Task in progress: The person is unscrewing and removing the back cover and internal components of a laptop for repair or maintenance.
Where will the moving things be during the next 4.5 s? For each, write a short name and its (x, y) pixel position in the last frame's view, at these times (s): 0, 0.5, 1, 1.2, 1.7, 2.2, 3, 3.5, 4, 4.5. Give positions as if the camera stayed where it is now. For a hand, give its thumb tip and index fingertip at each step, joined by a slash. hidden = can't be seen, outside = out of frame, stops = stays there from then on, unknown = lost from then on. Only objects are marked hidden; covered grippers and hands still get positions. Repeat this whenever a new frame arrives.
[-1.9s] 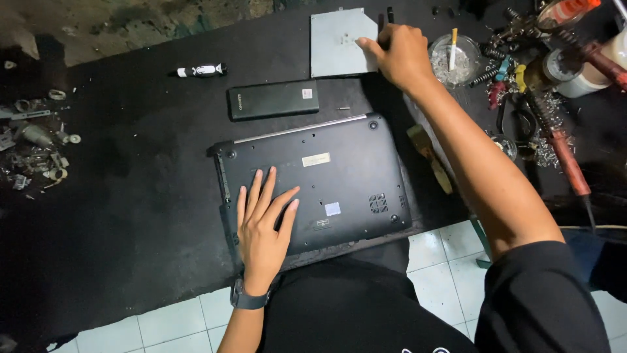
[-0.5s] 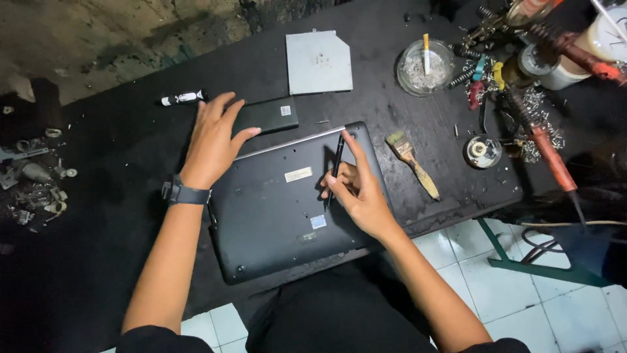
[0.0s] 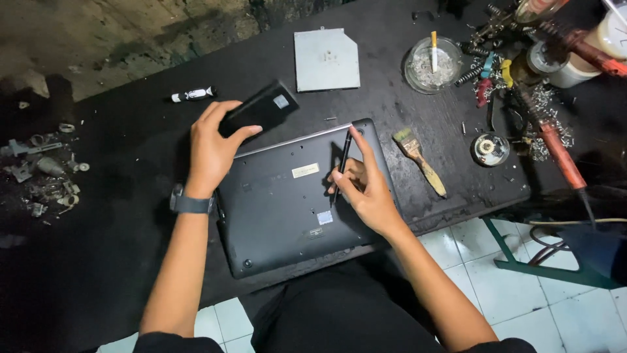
black precision screwdriver: (343, 165) (339, 152) (325, 151) (336, 149) (332, 145) (331, 146) (329, 150) (412, 110) (393, 107) (328, 147)
dark screwdriver bit case: (259, 112) (276, 197) (285, 202) (288, 200) (286, 202) (286, 202) (285, 203) (289, 201) (288, 199) (293, 209)
left hand: (259, 127)/(245, 106) (284, 200)/(272, 185) (287, 211)/(272, 187) (289, 212)/(278, 187) (286, 212)/(276, 187) (287, 212)/(278, 187) (286, 210)/(276, 187) (285, 208)/(273, 190) (287, 205)/(277, 187) (291, 214)/(282, 193)
right hand: (337, 174)/(352, 128) (334, 166)/(322, 144) (311, 177)/(304, 162) (328, 162)/(325, 142) (321, 163)/(313, 162) (319, 164)/(311, 163) (317, 164)/(309, 163) (386, 127)/(445, 99) (378, 114)/(421, 87) (313, 170)/(311, 165)

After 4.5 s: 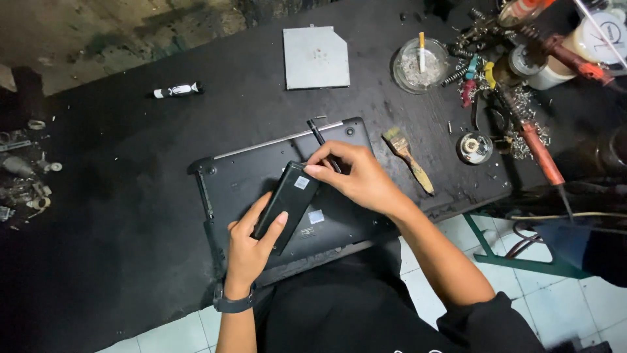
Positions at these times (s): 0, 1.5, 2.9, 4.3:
black precision screwdriver: (323, 144) (313, 88) (327, 85) (288, 147)
dark screwdriver bit case: (287, 207) (273, 200) stops
left hand: (285, 212)/(275, 191) (269, 207)/(260, 187) stops
right hand: (308, 167)/(306, 162) (327, 117)/(324, 104) (308, 122)/(311, 105) (290, 156)/(289, 160)

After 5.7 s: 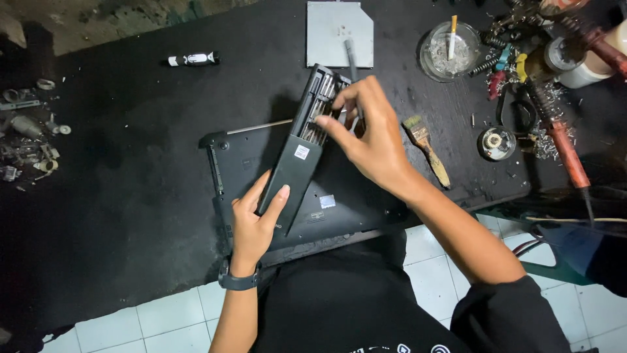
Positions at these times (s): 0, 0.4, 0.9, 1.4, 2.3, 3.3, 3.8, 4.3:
black precision screwdriver: (353, 71) (308, 125) (303, 115) (297, 133) (320, 127) (352, 111) (420, 56) (375, 66)
right hand: (321, 117)/(337, 105) (320, 136)/(321, 142) (326, 131)/(320, 133) (321, 136)/(323, 142) (335, 136)/(324, 140) (356, 135)/(358, 134) (407, 78)/(405, 76) (355, 92)/(355, 89)

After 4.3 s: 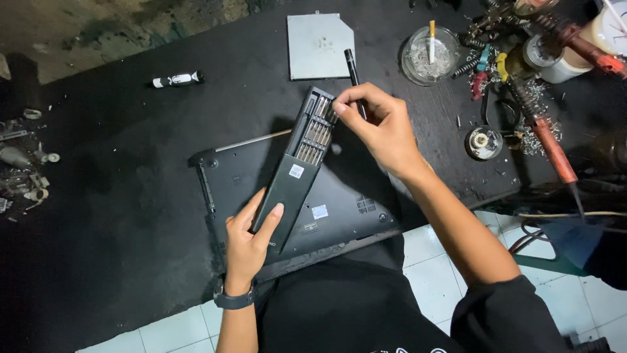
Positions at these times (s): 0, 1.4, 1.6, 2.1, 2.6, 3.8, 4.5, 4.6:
black precision screwdriver: (354, 78) (329, 119) (370, 148) (373, 186) (376, 185) (386, 89) (389, 85) (390, 83)
dark screwdriver bit case: (285, 199) (283, 198) (270, 195) (324, 47) (314, 44) stops
left hand: (280, 205)/(273, 183) (278, 205)/(270, 186) (266, 201)/(264, 183) (318, 52)/(310, 24) (311, 45)/(302, 20) (268, 187)/(236, 156) stops
right hand: (337, 105)/(337, 101) (321, 157)/(312, 138) (372, 147)/(363, 119) (366, 195)/(400, 155) (365, 196)/(401, 155) (373, 102)/(402, 69) (373, 100)/(411, 57) (375, 97)/(413, 51)

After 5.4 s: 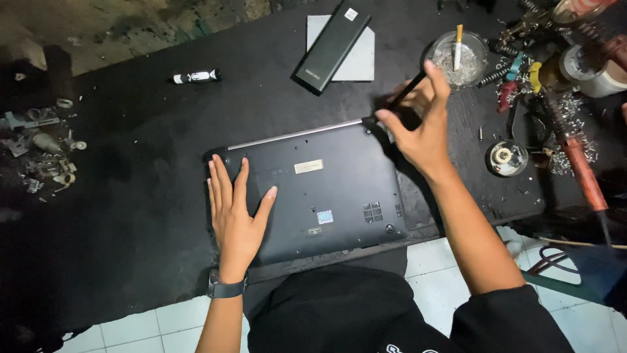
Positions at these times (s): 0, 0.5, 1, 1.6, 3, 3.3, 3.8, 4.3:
black precision screwdriver: (405, 92) (427, 84) (407, 88) (399, 96) (404, 91) (397, 92) (307, 111) (302, 122)
right hand: (378, 111)/(429, 64) (409, 92)/(465, 53) (389, 104)/(433, 61) (378, 112)/(420, 71) (390, 106)/(427, 64) (379, 108)/(411, 65) (297, 125)/(318, 78) (296, 135)/(296, 101)

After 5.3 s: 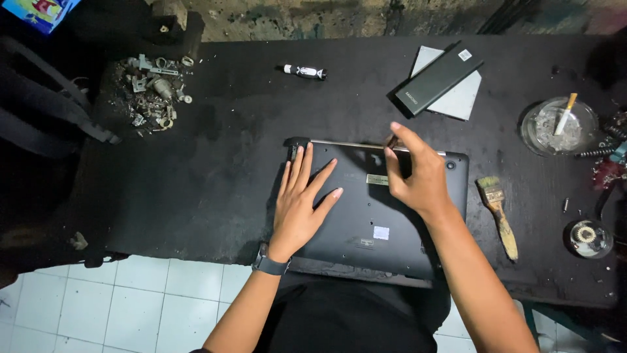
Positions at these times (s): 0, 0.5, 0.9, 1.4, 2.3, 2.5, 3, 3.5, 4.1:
black precision screwdriver: (391, 140) (395, 139) (391, 141) (392, 141) (329, 129) (326, 132) (327, 130) (313, 141) hidden
left hand: (340, 192)/(335, 161) (340, 191)/(335, 160) (339, 191)/(335, 161) (340, 191)/(335, 160) (343, 200)/(334, 178) (348, 201)/(337, 171) stops
right hand: (388, 151)/(391, 123) (392, 150)/(397, 124) (387, 149)/(393, 125) (385, 150)/(395, 122) (325, 141)/(329, 106) (325, 143)/(322, 111) (326, 145)/(326, 110) (320, 148)/(307, 128) (321, 147)/(307, 124)

